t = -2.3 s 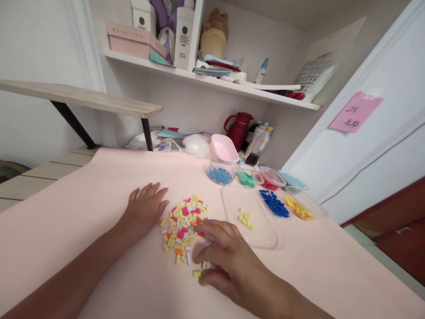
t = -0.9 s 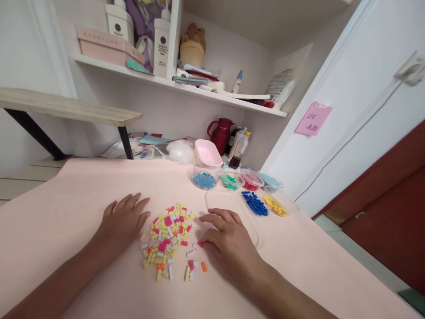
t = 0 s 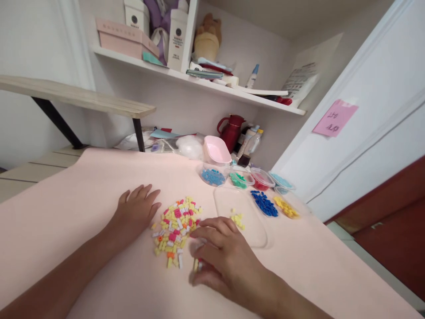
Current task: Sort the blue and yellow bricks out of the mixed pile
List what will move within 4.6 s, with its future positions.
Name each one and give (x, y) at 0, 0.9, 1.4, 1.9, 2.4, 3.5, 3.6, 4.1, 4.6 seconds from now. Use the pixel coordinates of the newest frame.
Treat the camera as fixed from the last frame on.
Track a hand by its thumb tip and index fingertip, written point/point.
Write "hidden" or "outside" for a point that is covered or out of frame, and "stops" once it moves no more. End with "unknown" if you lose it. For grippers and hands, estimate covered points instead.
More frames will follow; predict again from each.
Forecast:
pale yellow brick: (169, 263) (169, 263) (184, 267) (186, 266) (186, 266) (186, 266) (186, 266) (191, 267) hidden
right hand: (192, 279)/(196, 262) (225, 235)/(210, 221) (195, 271)/(183, 257) (194, 269)/(189, 264) (202, 265)/(189, 257) (226, 236)/(211, 227) (206, 259)/(191, 244) (190, 265)/(191, 267) (244, 209)/(239, 208)

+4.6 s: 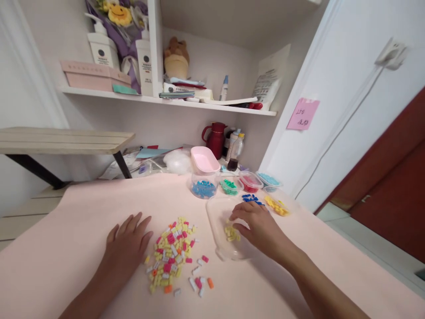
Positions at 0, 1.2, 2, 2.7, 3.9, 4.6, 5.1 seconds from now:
pale yellow brick: hidden hidden hidden hidden (194, 281) (207, 256) hidden
right hand: (236, 222)/(231, 221) (205, 276)/(193, 277) (201, 278)/(200, 287) (240, 226)/(231, 224) (199, 279)/(188, 275) (213, 252)/(210, 255) (221, 249)/(211, 247)

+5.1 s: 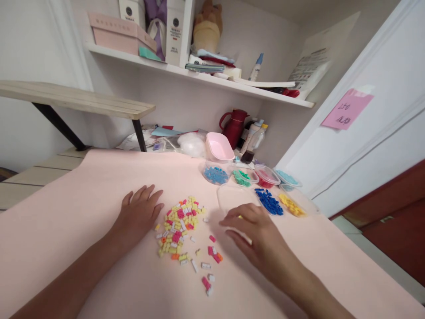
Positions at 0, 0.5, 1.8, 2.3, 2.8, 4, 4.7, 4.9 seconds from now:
right hand: (231, 230)/(221, 226) (203, 251)/(199, 256) (197, 283)/(189, 282) (203, 272)/(187, 266) (211, 251)/(195, 249) (245, 213)/(238, 211) (218, 236)/(203, 228) (207, 247)/(193, 240)

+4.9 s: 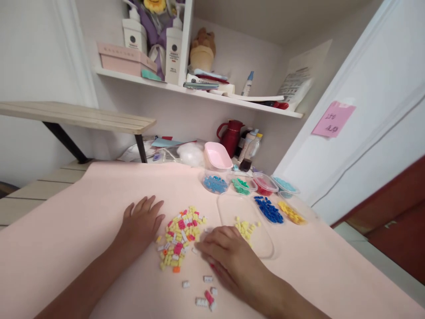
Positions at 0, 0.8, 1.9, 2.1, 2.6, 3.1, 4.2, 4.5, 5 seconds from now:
right hand: (209, 258)/(195, 252) (210, 257)/(193, 249) (208, 254)/(201, 258) (236, 226)/(229, 229) (215, 260)/(198, 247) (201, 267)/(192, 266) (258, 210)/(248, 204) (254, 211)/(243, 208) (194, 307)/(182, 245)

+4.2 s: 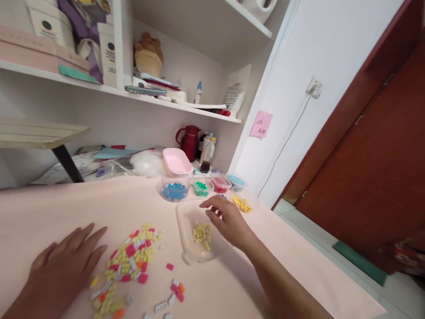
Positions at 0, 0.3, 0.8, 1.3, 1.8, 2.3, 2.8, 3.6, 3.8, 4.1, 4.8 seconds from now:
orange brick: (118, 314) (118, 314) (118, 314) (130, 315) stops
left hand: (93, 247)/(103, 232) (96, 245)/(101, 232) (101, 250)/(107, 234) stops
right hand: (211, 213)/(201, 210) (205, 217)/(195, 216) outside/(121, 285) outside/(107, 317) (157, 287)/(143, 289) (149, 286)/(125, 287) (154, 280)/(148, 286) (168, 269)/(153, 265) (151, 282)/(142, 282) (160, 274)/(151, 279) (168, 276)/(150, 275)

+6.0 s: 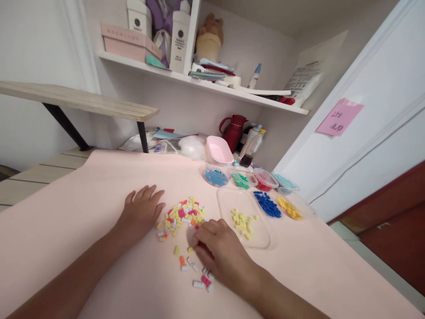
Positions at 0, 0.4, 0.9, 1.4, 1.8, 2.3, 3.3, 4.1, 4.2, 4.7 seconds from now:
left hand: (160, 202)/(162, 193) (160, 202)/(162, 194) (159, 202)/(162, 193) (159, 203)/(162, 194) (158, 202)/(161, 195) (141, 183)/(147, 181) (147, 227)/(161, 213) (152, 221)/(164, 213) stops
right hand: (198, 245)/(194, 250) (197, 244)/(193, 247) (250, 213)/(236, 205) (176, 289)/(162, 263) (181, 278)/(165, 265) (247, 206)/(239, 213) (229, 281)/(224, 274) (221, 230)/(212, 231) (220, 236)/(210, 240) (223, 238)/(217, 240)

